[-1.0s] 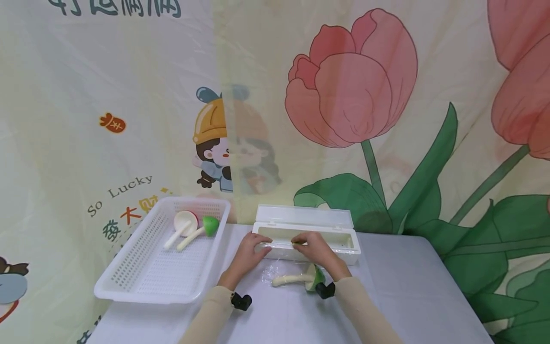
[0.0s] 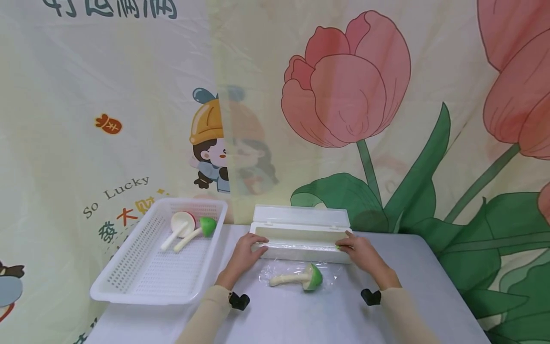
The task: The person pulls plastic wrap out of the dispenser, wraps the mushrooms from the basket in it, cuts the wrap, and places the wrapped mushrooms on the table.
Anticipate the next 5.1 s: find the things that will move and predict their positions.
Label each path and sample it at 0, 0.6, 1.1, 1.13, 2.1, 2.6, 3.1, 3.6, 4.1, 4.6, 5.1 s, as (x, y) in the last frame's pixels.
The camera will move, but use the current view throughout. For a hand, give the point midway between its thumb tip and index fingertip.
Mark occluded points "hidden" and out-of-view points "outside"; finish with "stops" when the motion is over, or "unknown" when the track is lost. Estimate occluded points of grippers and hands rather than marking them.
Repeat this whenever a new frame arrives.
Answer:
green-capped toy mushroom: (302, 278) (302, 278) (302, 278) (302, 278) (302, 285) (300, 292) (299, 296) (296, 293) stops
sheet of clear plastic wrap: (298, 270) (298, 270) (298, 270) (298, 270) (298, 277) (296, 284) (295, 292) (297, 295) (294, 293) (296, 294) (297, 296)
small green slide cutter: (339, 247) (351, 248) stops
left hand: (266, 246) (265, 246) (265, 250) (266, 253) (282, 294) (280, 303) (277, 301) (273, 301) (270, 299) stops
right hand: (337, 248) (351, 248) (347, 252) (345, 254) (308, 282) (312, 288) (318, 282) (314, 289) (314, 288) stops

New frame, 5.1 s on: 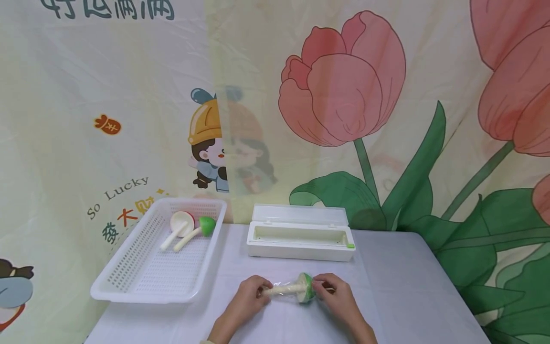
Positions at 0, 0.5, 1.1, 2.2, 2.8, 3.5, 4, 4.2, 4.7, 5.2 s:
green-capped toy mushroom: (296, 289) (296, 289) (295, 285) (295, 284) (296, 283) (338, 280) (349, 282) (351, 280) (370, 267) (378, 260)
sheet of clear plastic wrap: (292, 290) (292, 291) (293, 286) (292, 285) (294, 284) (336, 281) (346, 282) (349, 281) (368, 268) (376, 261)
left hand: (268, 296) (268, 297) (266, 293) (267, 294) (269, 293) (309, 289) (318, 294) (322, 293) (343, 285) (351, 279)
right hand: (311, 282) (312, 285) (310, 282) (313, 282) (316, 281) (361, 276) (368, 279) (369, 279) (388, 268) (398, 264)

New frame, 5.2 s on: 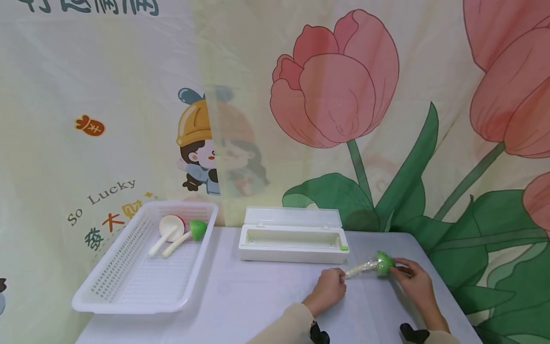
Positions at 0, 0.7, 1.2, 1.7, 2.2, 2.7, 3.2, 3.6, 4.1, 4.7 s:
green-capped toy mushroom: (373, 266) (381, 257) (392, 254) (401, 274) stops
sheet of clear plastic wrap: (370, 267) (378, 258) (389, 254) (399, 274) stops
left hand: (345, 282) (360, 281) (367, 280) (349, 266) (306, 240) (278, 228) (260, 232) (251, 233) (259, 240) (263, 245)
right hand: (392, 266) (400, 256) (407, 253) (387, 241) (360, 233) (337, 239) (330, 248) stops

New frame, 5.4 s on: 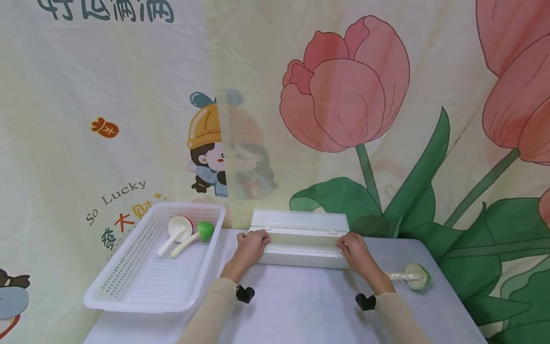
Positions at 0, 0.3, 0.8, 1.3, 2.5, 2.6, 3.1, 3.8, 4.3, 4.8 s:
left hand: (268, 243) (267, 241) (267, 236) (266, 237) (258, 253) (259, 252) (262, 254) (259, 246) (275, 248) (279, 249)

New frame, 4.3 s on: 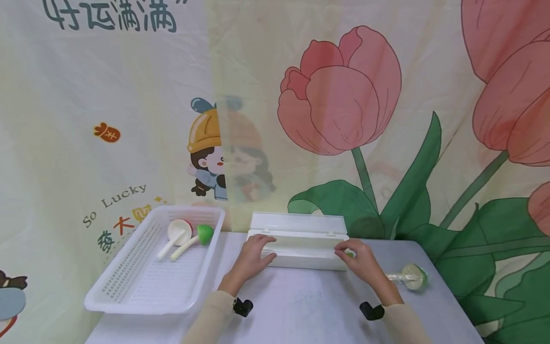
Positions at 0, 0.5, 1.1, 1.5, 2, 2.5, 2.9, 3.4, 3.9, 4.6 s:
left hand: (274, 249) (278, 250) (273, 236) (264, 248) (254, 243) (266, 252) (263, 248) (255, 248) (269, 258) (273, 262)
right hand: (335, 252) (334, 253) (337, 242) stops

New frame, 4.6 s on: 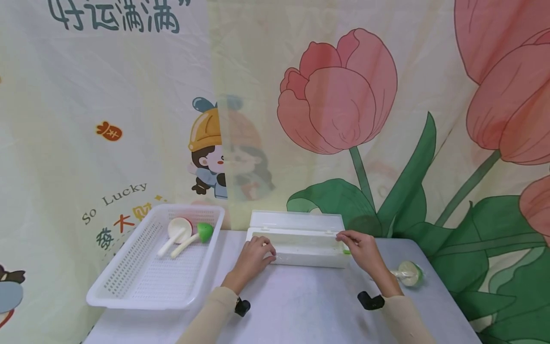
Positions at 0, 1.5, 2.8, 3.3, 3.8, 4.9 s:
sheet of clear plastic wrap: (303, 242) (304, 226) (304, 242) stops
left hand: (272, 259) (259, 216) (257, 241) (250, 238) (251, 234) (254, 237)
right hand: (337, 238) (352, 214) (357, 238) stops

